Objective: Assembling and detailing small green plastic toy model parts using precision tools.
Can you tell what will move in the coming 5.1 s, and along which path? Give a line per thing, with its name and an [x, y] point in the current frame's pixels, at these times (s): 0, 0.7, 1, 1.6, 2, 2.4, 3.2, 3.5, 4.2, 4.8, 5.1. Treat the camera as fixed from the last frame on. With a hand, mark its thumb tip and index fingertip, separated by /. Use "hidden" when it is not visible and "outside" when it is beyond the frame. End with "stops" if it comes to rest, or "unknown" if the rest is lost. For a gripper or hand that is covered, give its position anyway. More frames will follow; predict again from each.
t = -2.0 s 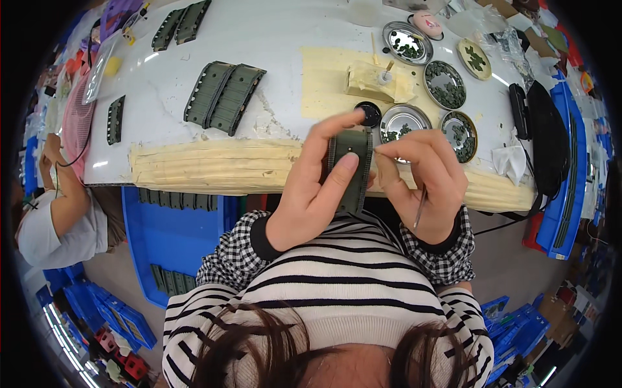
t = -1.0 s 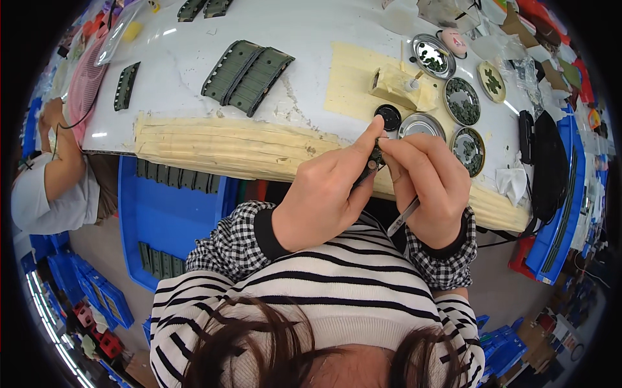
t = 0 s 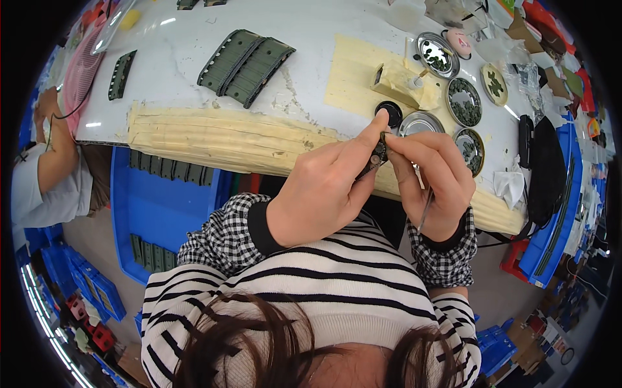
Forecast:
green camouflage model hull: [375, 158] [376, 161] [375, 159] [350, 148] [346, 164] [347, 169] [349, 141] [350, 151] [356, 151] [333, 155] [332, 159]
metal tweezers: [426, 208] [418, 210] [407, 217] [452, 193] [489, 172] [480, 164] [493, 179] [460, 171] [456, 179] [453, 188] [449, 174]
thin wooden glue applicator stick: [423, 74] [423, 74] [423, 74] [424, 73] [437, 111] [429, 113] [456, 104] [408, 123] [431, 81] [420, 73] [420, 73]
left hand: [366, 169]/[390, 111] [367, 170]/[391, 115] [363, 170]/[387, 115] [353, 124]/[366, 102] [338, 121]/[380, 117] [341, 125]/[381, 120] [357, 155]/[368, 103] [368, 162]/[381, 112] [347, 134]/[372, 108] [314, 101]/[372, 108] [313, 103]/[374, 111]
right hand: [393, 153]/[397, 137] [389, 153]/[395, 138] [386, 154]/[389, 138] [434, 82]/[435, 67] [449, 115]/[442, 99] [442, 116]/[429, 103] [458, 109]/[459, 98] [415, 119]/[410, 111] [447, 82]/[449, 75] [487, 228]/[444, 153] [418, 175]/[429, 143]

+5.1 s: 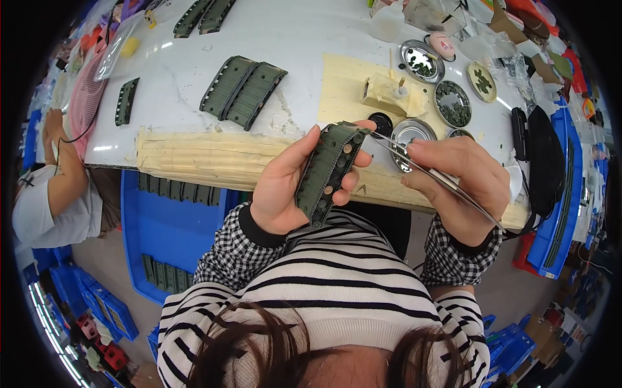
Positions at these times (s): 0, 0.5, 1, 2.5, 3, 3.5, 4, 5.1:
green camouflage model hull: [328, 172] [331, 174] [332, 173] [342, 167] [335, 164] [201, 125] [202, 70] [204, 82]
green camouflage model hull: [218, 15] [218, 15] [218, 15] [218, 15] [218, 15] [218, 15] [218, 15] [193, 93]
metal tweezers: [437, 176] [439, 178] [436, 189] hidden [502, 311] [519, 272] [502, 263] [461, 164]
left hand: [307, 121]/[365, 124] [315, 124]/[365, 128] [309, 123]/[366, 124] [346, 181]/[354, 129] [342, 174]/[339, 117] [232, 122]/[203, 88] [214, 66]/[191, 50] [147, 136]/[223, 46]
right hand: [409, 180]/[415, 148] [404, 173]/[408, 151] [400, 175]/[404, 156] unknown

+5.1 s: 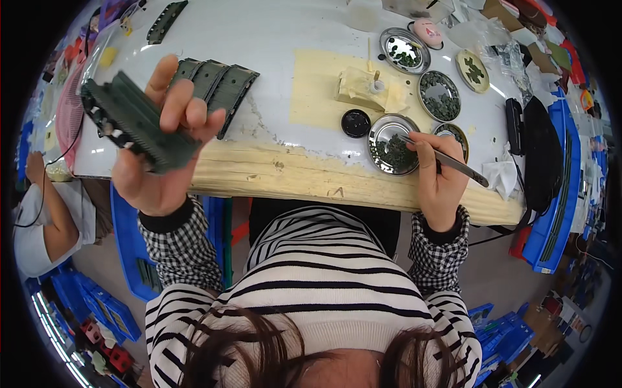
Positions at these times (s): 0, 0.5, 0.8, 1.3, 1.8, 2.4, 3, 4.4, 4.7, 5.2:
green camouflage model hull: [138, 122] [277, 137] [331, 165] [328, 173] [328, 175] [330, 181] [331, 184] [335, 172] [335, 172] [327, 164]
metal tweezers: [448, 160] [459, 168] [427, 167] [388, 242] [377, 244] [401, 223] [405, 218] [421, 164] [417, 163] [439, 154]
left hand: [109, 166]/[175, 59] [287, 131]/[291, 93] [335, 156]/[344, 170] [329, 153]/[334, 174] [327, 152]/[340, 168] [332, 150]/[323, 184] [334, 157]/[320, 191] [323, 138]/[338, 167] [326, 140]/[334, 170] [322, 147]/[334, 114]
right hand: [415, 143]/[415, 137] [425, 146]/[418, 140] [405, 160]/[372, 162] [354, 219]/[347, 191] [343, 220]/[340, 194] [353, 226]/[346, 191] [356, 222]/[347, 190] [398, 148]/[370, 150] [393, 148]/[365, 149] [418, 137]/[390, 134]

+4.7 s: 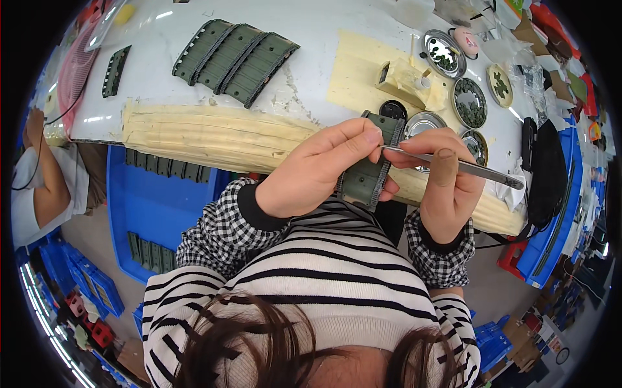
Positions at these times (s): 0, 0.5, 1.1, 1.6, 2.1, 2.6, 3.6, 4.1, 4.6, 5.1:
green camouflage model hull: [370, 161] [363, 151] [317, 122] [317, 122] [324, 121] [323, 123] [325, 122] [336, 123] [338, 126] [342, 126]
metal tweezers: [457, 165] [476, 159] [448, 136] [468, 146] [457, 179] [451, 179] [446, 186] [456, 198] [447, 206] [447, 210]
left hand: [368, 127]/[370, 158] [365, 133]/[376, 101] [327, 120]/[331, 90] [320, 115]/[326, 89] [325, 115]/[333, 90] [327, 117]/[332, 91] [330, 117]/[334, 89] [335, 118]/[347, 89] [337, 120]/[350, 97] [340, 118]/[355, 92]
right hand: [437, 146]/[407, 142] [460, 140]/[431, 132] [418, 118]/[411, 114] [437, 123]/[426, 119] [419, 154]/[404, 141] [411, 152]/[401, 141] [407, 162]/[400, 144] [411, 178]/[409, 154] [401, 181]/[402, 158] [400, 196]/[406, 162]

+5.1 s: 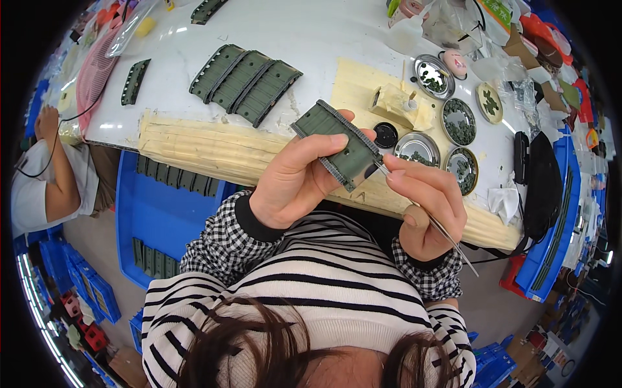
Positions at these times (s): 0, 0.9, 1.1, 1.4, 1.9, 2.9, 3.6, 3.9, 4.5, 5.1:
green camouflage model hull: [337, 145] [338, 147] [339, 149] [339, 150] [341, 152] [346, 148] [346, 150] [331, 144] [348, 155] [373, 186]
metal tweezers: [431, 216] [436, 217] [436, 219] [434, 221] [434, 225] [433, 228] [431, 234] [474, 193] [455, 175] [451, 184]
left hand: [335, 137]/[350, 115] [337, 139]/[354, 119] [339, 141]/[355, 121] [339, 142]/[355, 123] [342, 144]/[358, 126] [341, 140]/[364, 120] [339, 141]/[362, 121] [332, 135]/[349, 114] [356, 147]/[354, 102] [379, 155]/[380, 178]
right hand: [388, 206]/[390, 174] [390, 205]/[390, 174] [390, 207]/[390, 176] [388, 212]/[387, 181] [393, 216]/[386, 188] [387, 222]/[394, 187] [387, 222]/[390, 191] [457, 176]/[444, 164] [432, 157]/[429, 152] [424, 174]/[405, 171]

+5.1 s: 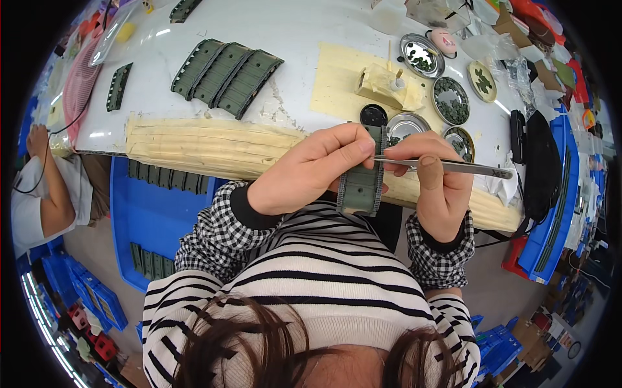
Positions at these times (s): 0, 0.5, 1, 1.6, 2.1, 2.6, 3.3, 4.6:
green camouflage model hull: [363, 172] [356, 177] [355, 180] [332, 140] [321, 118] [332, 117] [335, 118] [332, 141]
metal tweezers: [445, 165] [421, 221] [420, 219] [438, 146] [426, 136] [425, 191] [421, 191] [408, 183]
left hand: [367, 139]/[370, 163] [359, 144]/[357, 163] [362, 147]/[359, 167] [320, 131]/[335, 88] [304, 117]/[311, 75] [309, 113]/[319, 78] [312, 115]/[324, 79] [309, 124]/[339, 99]
right hand: [416, 155]/[395, 154] [373, 216]/[373, 173] [371, 216]/[370, 173] [411, 128]/[397, 124] [401, 119]/[391, 116] [395, 177]/[378, 159] [386, 172]/[372, 153] [366, 175]/[371, 130]

